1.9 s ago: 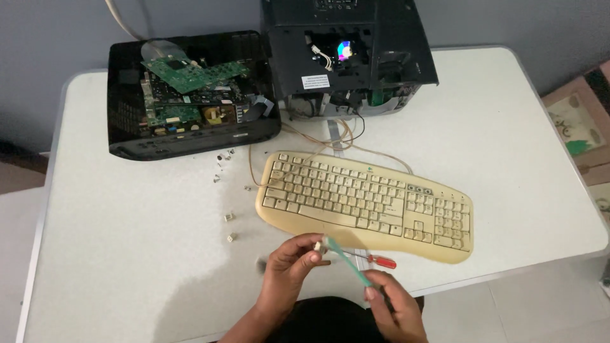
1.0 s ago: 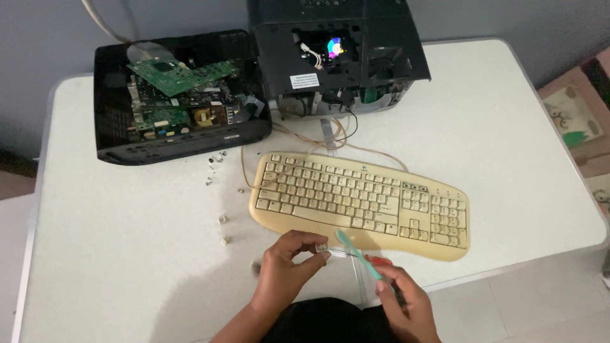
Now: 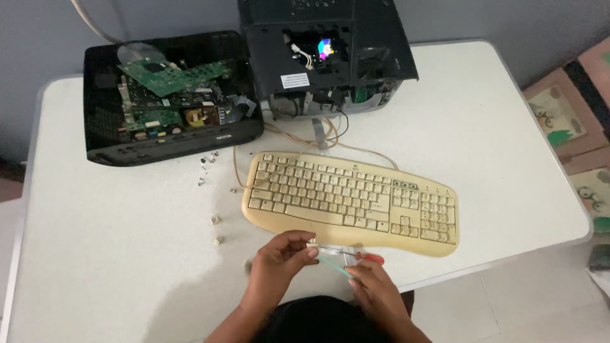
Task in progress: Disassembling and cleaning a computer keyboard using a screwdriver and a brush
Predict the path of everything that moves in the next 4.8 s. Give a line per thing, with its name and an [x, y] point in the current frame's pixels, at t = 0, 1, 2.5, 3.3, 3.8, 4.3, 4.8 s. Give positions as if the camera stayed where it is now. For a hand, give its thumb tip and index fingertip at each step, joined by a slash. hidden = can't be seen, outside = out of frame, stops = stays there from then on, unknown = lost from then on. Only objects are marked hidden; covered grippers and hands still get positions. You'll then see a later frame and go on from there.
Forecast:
teal toothbrush: [337, 268] [325, 259] stops
beige keycap: [312, 243] [349, 251] [396, 180] stops
left hand: [315, 252]/[313, 238] [336, 246]/[341, 254] [260, 258]/[256, 238] stops
right hand: [352, 278]/[345, 264] [350, 260]/[347, 242] [400, 185]/[399, 180] [400, 184]/[400, 178] [399, 185]/[397, 180] [408, 191]/[399, 173] [411, 207]/[397, 183]

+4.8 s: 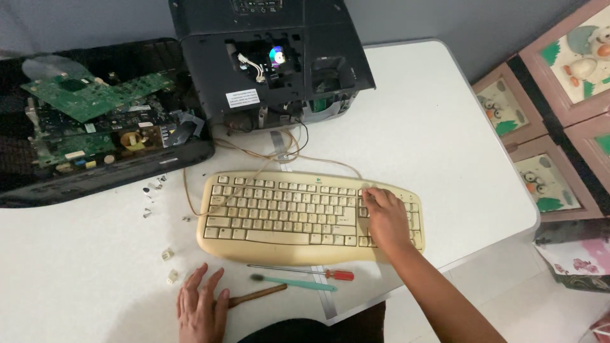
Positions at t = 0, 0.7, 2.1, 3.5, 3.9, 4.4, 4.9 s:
beige keycap: [173, 276] [173, 276] [245, 275] [257, 276] [276, 277] [296, 276] [330, 253]
left hand: [223, 290]/[219, 272] [225, 291]/[220, 271] [239, 284]/[240, 266] [265, 280]/[257, 265] [277, 284]/[263, 254] [295, 278]/[293, 262] [294, 287]/[293, 271]
right hand: [380, 215]/[364, 192] [384, 217]/[368, 192] [301, 290]/[297, 278] [311, 292]/[308, 287] [312, 285]/[308, 274] [306, 282]/[306, 274] [336, 258]/[335, 251]

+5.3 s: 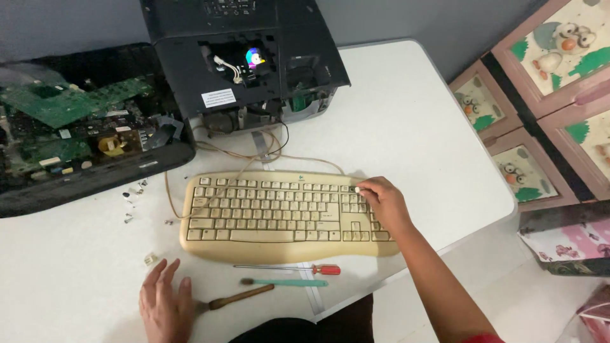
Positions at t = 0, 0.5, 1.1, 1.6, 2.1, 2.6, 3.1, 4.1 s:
teal toothbrush: [286, 282] [286, 282] [286, 282] [286, 282] [286, 282] [286, 282] [286, 282] [279, 302]
beige keycap: [151, 258] [151, 258] [151, 258] [151, 258] [151, 258] [151, 258] [178, 263] [250, 276]
left hand: [188, 282]/[178, 263] [189, 282]/[183, 264] [190, 283]/[185, 265] [189, 281]/[185, 265] [189, 281]/[186, 265] [188, 280]/[180, 265] [158, 269]/[153, 253] [243, 282]/[242, 269]
right hand: [362, 192]/[358, 187] [357, 191]/[352, 186] [355, 192]/[351, 187] [372, 210]/[356, 186] [371, 214]/[354, 191] [368, 215]/[356, 190] [327, 244]/[316, 235] [300, 317]/[293, 300]

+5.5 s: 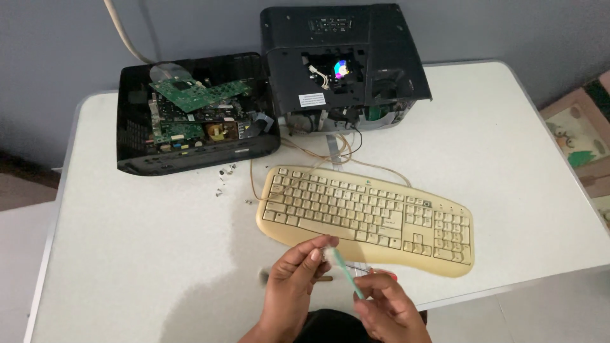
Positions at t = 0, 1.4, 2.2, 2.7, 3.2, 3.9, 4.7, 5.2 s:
teal toothbrush: [351, 279] [366, 265] [340, 274] stops
beige keycap: [329, 252] [329, 259] [334, 262] [349, 266] [434, 202] [426, 201] stops
left hand: [317, 253]/[327, 239] [322, 256]/[328, 248] [336, 271]/[325, 230] [343, 275]/[341, 235] [267, 261]/[263, 251] stops
right hand: [361, 303]/[359, 281] [371, 288]/[369, 268] [360, 271]/[351, 259] [358, 269]/[353, 260] [440, 205]/[437, 201] [431, 203]/[427, 199] [446, 215]/[433, 194] [437, 228]/[424, 201]

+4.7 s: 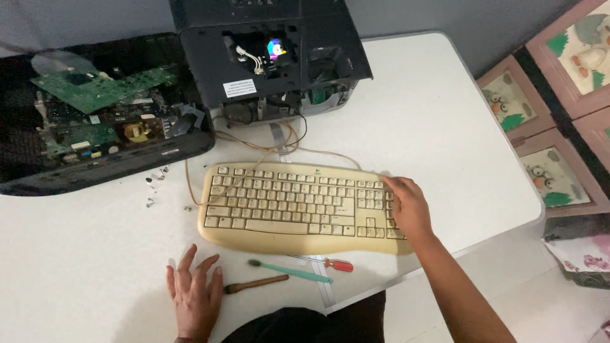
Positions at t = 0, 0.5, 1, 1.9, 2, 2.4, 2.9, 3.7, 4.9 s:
red-handled screwdriver: [314, 260] [314, 260] [314, 260] [314, 260] [314, 260] [311, 262] [390, 221] [400, 216] [395, 226]
left hand: [216, 271]/[214, 257] [217, 272]/[215, 258] [217, 271]/[214, 257] [216, 271]/[214, 259] [216, 272]/[214, 259] [218, 274]/[216, 261] [292, 246]/[294, 226] [363, 219]/[364, 193] [355, 202]/[363, 189]
right hand: [397, 196]/[383, 177] [390, 209]/[376, 184] [387, 211]/[376, 186] [393, 208]/[385, 179] [389, 208]/[380, 182] [319, 270]/[316, 259] [412, 250]/[397, 227] [432, 233]/[410, 223] [419, 248]/[405, 228]

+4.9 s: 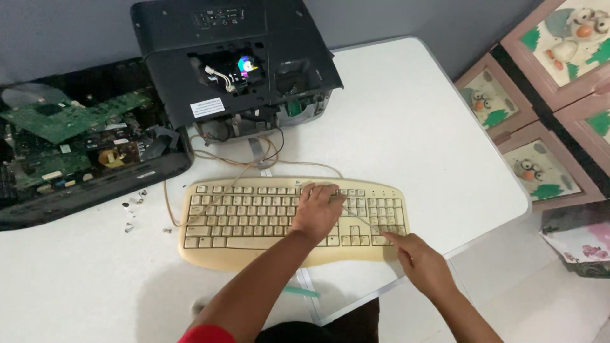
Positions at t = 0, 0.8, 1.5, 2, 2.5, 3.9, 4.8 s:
red-handled screwdriver: [377, 230] [379, 222] [379, 223] [380, 224] [367, 229] [379, 243] [382, 213]
beige keycap: [344, 198] [344, 198] [344, 198] [344, 198] [346, 197] [145, 272] [148, 273]
left hand: [337, 208]/[345, 194] [343, 207]/[343, 198] [341, 203]/[344, 193] [342, 204]/[344, 194] [343, 203]/[346, 192] [149, 281]/[140, 271] [355, 204]/[353, 200]
right hand: [403, 250]/[388, 231] [403, 236]/[387, 229] [400, 242]/[387, 226] [398, 238]/[385, 223] [379, 257]/[371, 233] [391, 266]/[382, 243] [403, 227]/[389, 222]

